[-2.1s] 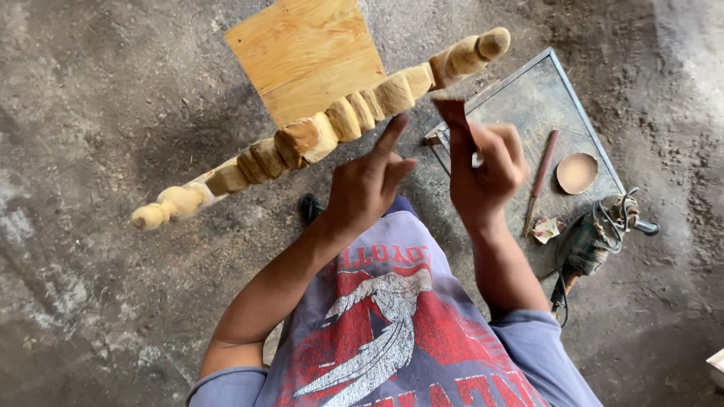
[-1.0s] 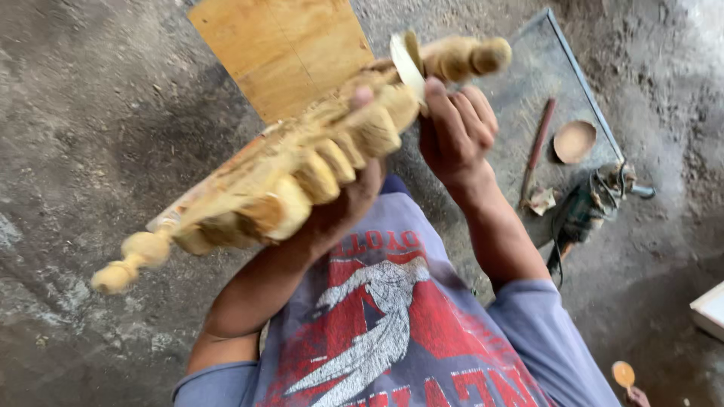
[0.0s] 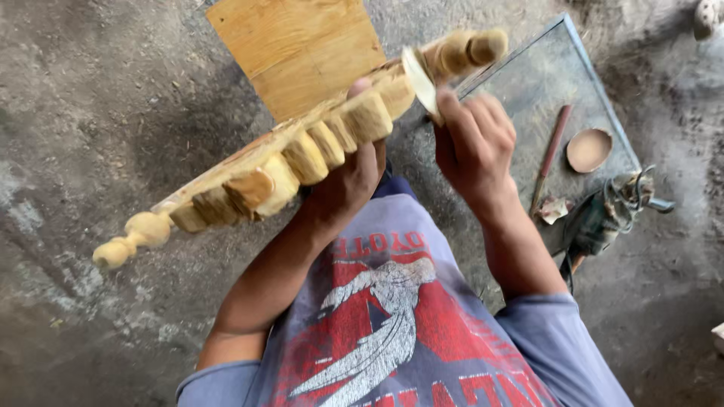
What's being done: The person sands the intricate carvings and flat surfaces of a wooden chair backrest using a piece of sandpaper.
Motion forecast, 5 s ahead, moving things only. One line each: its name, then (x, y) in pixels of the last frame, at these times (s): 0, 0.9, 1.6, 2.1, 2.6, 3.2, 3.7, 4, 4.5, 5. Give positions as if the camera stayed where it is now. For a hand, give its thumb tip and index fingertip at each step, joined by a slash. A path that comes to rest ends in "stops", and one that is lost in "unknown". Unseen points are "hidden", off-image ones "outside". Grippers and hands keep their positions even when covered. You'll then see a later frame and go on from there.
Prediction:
carved light wooden chair: (303, 141) (291, 127) (314, 105) (295, 103) (315, 103) (375, 81) (369, 85) (368, 93) (281, 140) (262, 135)
folded reddish-brown sandpaper: (421, 79) (410, 57) outside outside (597, 198) (546, 154) (515, 126) (499, 113) (477, 139) (415, 102)
left hand: (371, 106)/(365, 78) (385, 107)/(366, 80) (380, 114)/(357, 114) (376, 121)/(356, 124) (375, 123)/(355, 120) (358, 126)/(314, 96) (365, 115)/(364, 132) (393, 113)/(388, 92) (379, 126)/(351, 99) (370, 129)/(360, 113)
right hand: (438, 101)/(441, 90) (430, 97)/(435, 78) outside outside (590, 209)/(623, 191) (535, 128)/(558, 109) (533, 124)/(553, 105) (499, 124)/(503, 117) (484, 154)/(504, 148) (421, 105)/(420, 99)

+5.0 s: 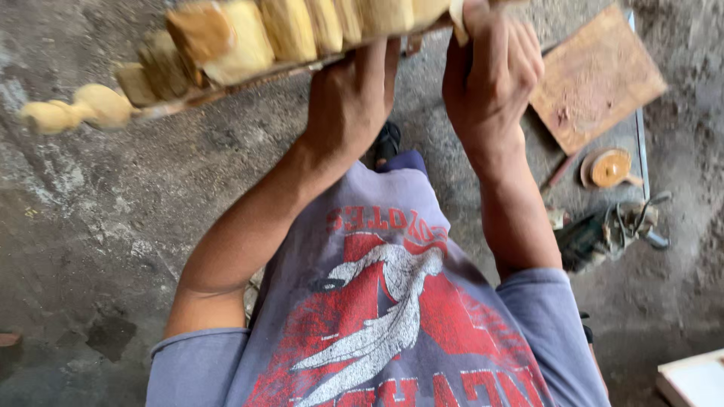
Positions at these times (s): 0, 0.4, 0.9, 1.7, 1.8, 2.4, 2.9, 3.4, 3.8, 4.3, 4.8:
carved light wooden chair: (271, 40) (249, 54) (259, 43) (290, 20) (282, 31) (301, 43) (347, 51) (335, 62) (316, 80) (308, 92) (293, 60)
folded reddish-brown sandpaper: (458, 20) (474, 46) (465, 45) outside (462, 2) (451, 54) (361, 137) (279, 135) (218, 134) (147, 132) (132, 124)
left hand: (395, 50)/(389, 25) (390, 52)/(396, 12) (389, 52)/(392, 20) (386, 41)/(382, 8) (384, 33)/outside (384, 71)/(382, 45) (82, 135)/(35, 109) (130, 80)/(126, 27) (158, 45)/(180, 24) (182, 56)/(213, 57) (156, 46)/(202, 40)
right hand: (464, 28)/(466, 15) (468, 41)/(467, 41) (469, 39)/(472, 34) (470, 30)/outside (470, 46)/(484, 18) (447, 76)/(454, 73) (351, 145)/(363, 144) (268, 166)/(270, 166) (278, 176)/(278, 182) (142, 119)/(146, 124) (127, 114)/(131, 118)

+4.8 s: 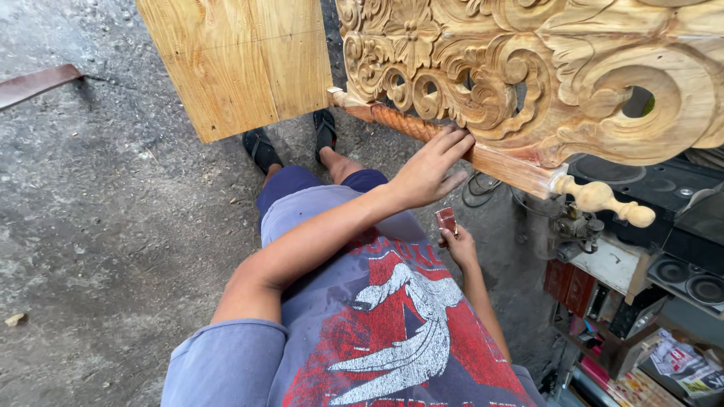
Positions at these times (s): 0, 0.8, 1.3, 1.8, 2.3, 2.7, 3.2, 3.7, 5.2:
carved light wooden chair: (464, 68) (445, 70) (440, 68) (447, 69) (439, 64) (463, 29) stops
folded reddish-brown sandpaper: (446, 220) (438, 223) (439, 217) (427, 230) (424, 237) (434, 201) (465, 195) (518, 158) outside
left hand: (463, 176)/(472, 138) (455, 167)/(473, 144) (448, 169)/(465, 146) (427, 160)/(449, 130) (437, 165)/(452, 133) (489, 230)/(496, 204) (548, 222)/(543, 217) (604, 177)/(599, 167) (551, 136)/(530, 185)
right hand: (439, 223)/(438, 222) (428, 230)/(427, 232) (430, 228)/(429, 229) (421, 239)/(419, 239) (439, 248)/(436, 246) (486, 236)/(484, 229) (537, 237)/(536, 230) (592, 185)/(594, 174) outside

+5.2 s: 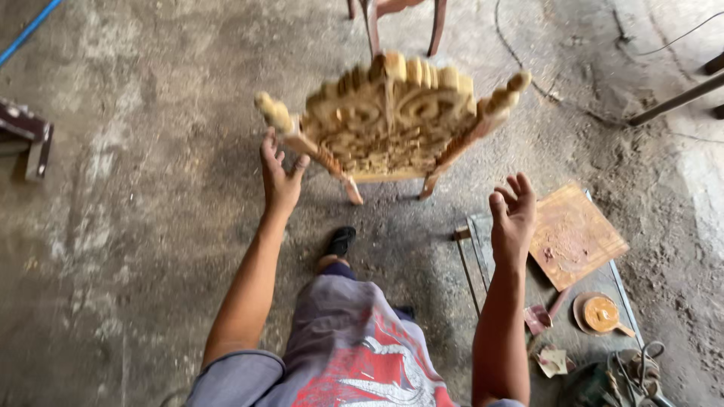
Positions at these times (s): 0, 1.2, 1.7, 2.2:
carved light wooden chair: (387, 130) (369, 82) (314, 55) (308, 53)
left hand: (306, 157)/(270, 129) (317, 13)/outside (236, 24)/outside outside
right hand: (495, 195)/(520, 176) (342, 62)/(376, 39) (354, 289)/(375, 291) (255, 325)/(265, 333)

